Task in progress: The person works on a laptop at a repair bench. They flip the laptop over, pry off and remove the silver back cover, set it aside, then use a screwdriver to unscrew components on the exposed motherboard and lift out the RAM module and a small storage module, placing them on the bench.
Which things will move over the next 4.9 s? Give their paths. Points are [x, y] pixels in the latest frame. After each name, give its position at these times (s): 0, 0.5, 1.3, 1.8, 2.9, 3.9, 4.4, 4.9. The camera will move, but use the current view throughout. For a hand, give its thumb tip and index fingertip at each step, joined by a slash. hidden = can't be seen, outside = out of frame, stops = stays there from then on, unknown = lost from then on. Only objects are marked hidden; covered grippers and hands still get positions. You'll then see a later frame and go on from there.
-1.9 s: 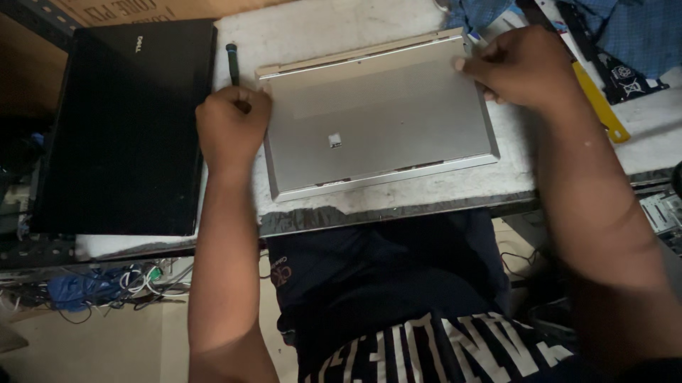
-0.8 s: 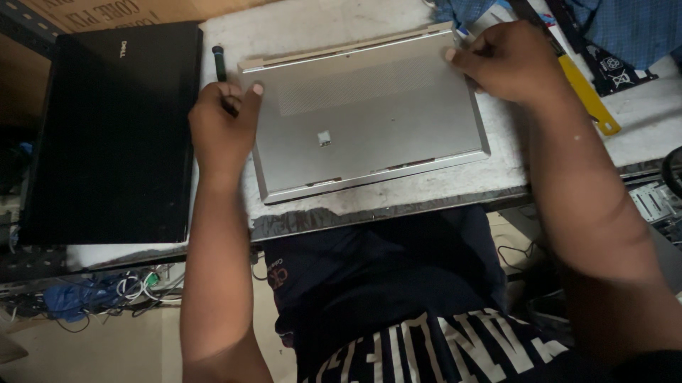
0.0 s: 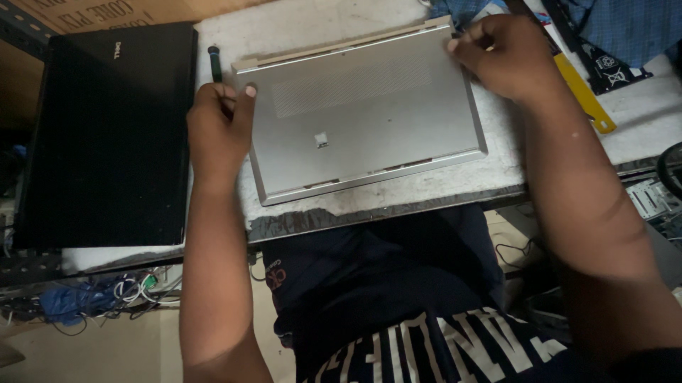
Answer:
silver laptop back cover: [357, 112] [356, 109] [358, 126] [364, 138] [360, 146] [377, 122] [385, 111] [382, 115]
left hand: [249, 90]/[237, 98] [248, 89]/[234, 95] [256, 115]/[239, 119] [262, 133]/[244, 127] [267, 144]/[250, 138] [273, 113]/[273, 105] [273, 104]/[270, 94] [272, 109]/[269, 99]
right hand: [453, 46]/[466, 50] [450, 51]/[463, 48] [440, 83]/[452, 76] [436, 86]/[446, 79] [442, 105]/[453, 93] [466, 67]/[476, 68] [473, 56]/[483, 57] [470, 54]/[480, 65]

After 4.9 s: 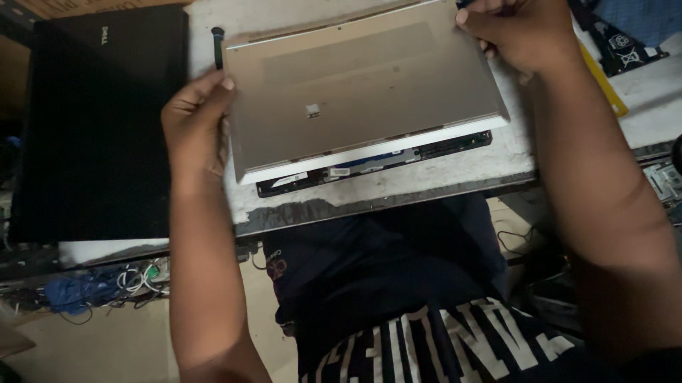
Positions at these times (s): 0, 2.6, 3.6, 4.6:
silver laptop back cover: [359, 89] [383, 37] [362, 82] [372, 66]
left hand: [229, 84]/[225, 73] [182, 54]/[186, 40] [240, 105]/[232, 93] [258, 94]/[243, 73]

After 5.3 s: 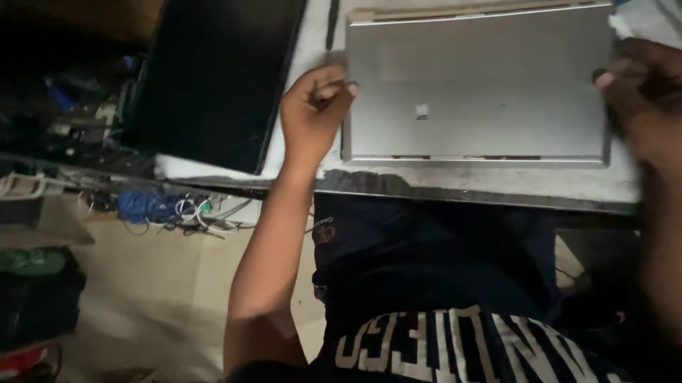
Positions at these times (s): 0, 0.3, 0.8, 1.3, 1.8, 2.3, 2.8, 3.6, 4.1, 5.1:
silver laptop back cover: [475, 86] [474, 90] [474, 87] [474, 83] [478, 79] [473, 84] [472, 85] [480, 87] [474, 89] [479, 30]
left hand: [352, 90]/[342, 71] [351, 93]/[341, 73] [351, 89]/[341, 67] [350, 88]/[337, 65] [349, 88]/[334, 62] [358, 94]/[338, 63] [359, 96]/[342, 66] [364, 99]/[358, 67] [366, 88]/[352, 60] outside
right hand: [605, 77]/[612, 66] [597, 89]/[613, 72] [601, 81]/[619, 60] [603, 77]/[623, 55] [618, 77]/[640, 46] [605, 79]/[629, 52] [601, 78]/[623, 55] [603, 84]/[618, 78] [593, 90]/[611, 85] outside

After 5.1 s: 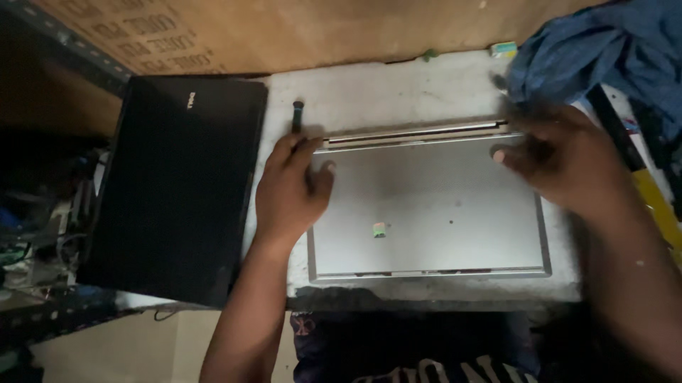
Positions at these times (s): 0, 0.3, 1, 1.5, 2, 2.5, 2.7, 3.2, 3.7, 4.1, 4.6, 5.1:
silver laptop back cover: [425, 202] [424, 202] [423, 232] [429, 250] [426, 246] [430, 245] [432, 245] [435, 247] [434, 250] [431, 248] [431, 240] [432, 259]
left hand: [328, 168]/[320, 137] [330, 167]/[313, 137] [319, 228]/[300, 210] [325, 265]/[311, 239] [318, 258]/[306, 231] [324, 257]/[313, 231] [326, 259]/[316, 232] [330, 261]/[321, 235] [330, 264]/[317, 239] [323, 294]/[320, 275] [318, 319]/[327, 297] [336, 327]/[346, 317]
right hand: [499, 160]/[513, 123] [498, 159]/[518, 121] [535, 209]/[542, 203] [535, 248]/[549, 245] [539, 247]/[547, 230] [542, 244]/[550, 228] [542, 243]/[552, 229] [543, 245]/[550, 231] [549, 257]/[557, 241] [555, 294]/[552, 270] [553, 293]/[549, 261] [550, 325]/[547, 315]

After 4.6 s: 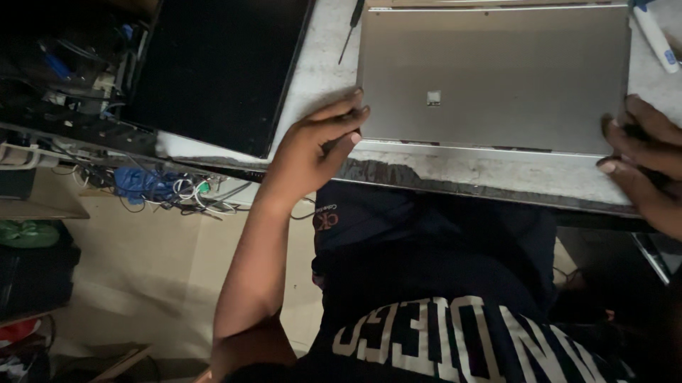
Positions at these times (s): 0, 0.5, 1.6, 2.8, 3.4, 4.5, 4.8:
left hand: [355, 138]/[369, 115] [372, 150]/[386, 134] [387, 158]/[395, 137] [389, 158]/[395, 142] [387, 158]/[394, 141] [384, 126]/[366, 91] [384, 126]/[367, 91]
right hand: [605, 168]/[609, 135] [604, 170]/[605, 157] [610, 177]/[623, 138] [609, 179]/[621, 153] [606, 177]/[614, 161] [617, 137]/[628, 118] [630, 136]/[632, 122]

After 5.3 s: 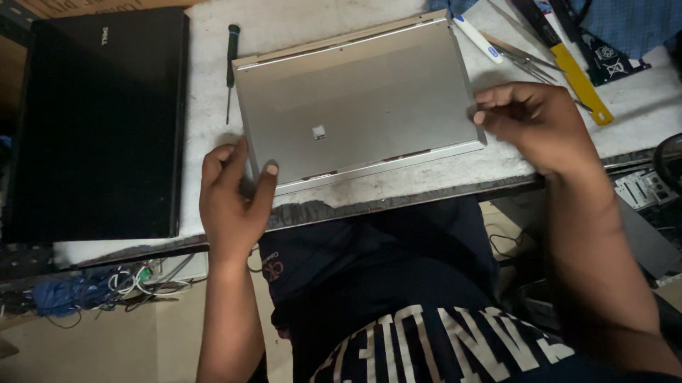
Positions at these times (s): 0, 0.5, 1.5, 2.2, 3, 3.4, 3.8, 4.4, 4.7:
left hand: [272, 169]/[245, 141] [274, 168]/[247, 138] [304, 194]/[301, 181] [311, 192]/[313, 185] [361, 181]/[368, 167] [362, 177]/[364, 171] [363, 184]/[366, 169] [289, 149]/[228, 113] [294, 158]/[242, 120]
right hand: [483, 121]/[481, 102] [479, 124]/[482, 104] [450, 167]/[452, 154] [446, 164]/[458, 152] [403, 176]/[396, 163] [399, 173]/[397, 167] [404, 176]/[393, 167] [452, 106]/[475, 78] [448, 113]/[464, 78]

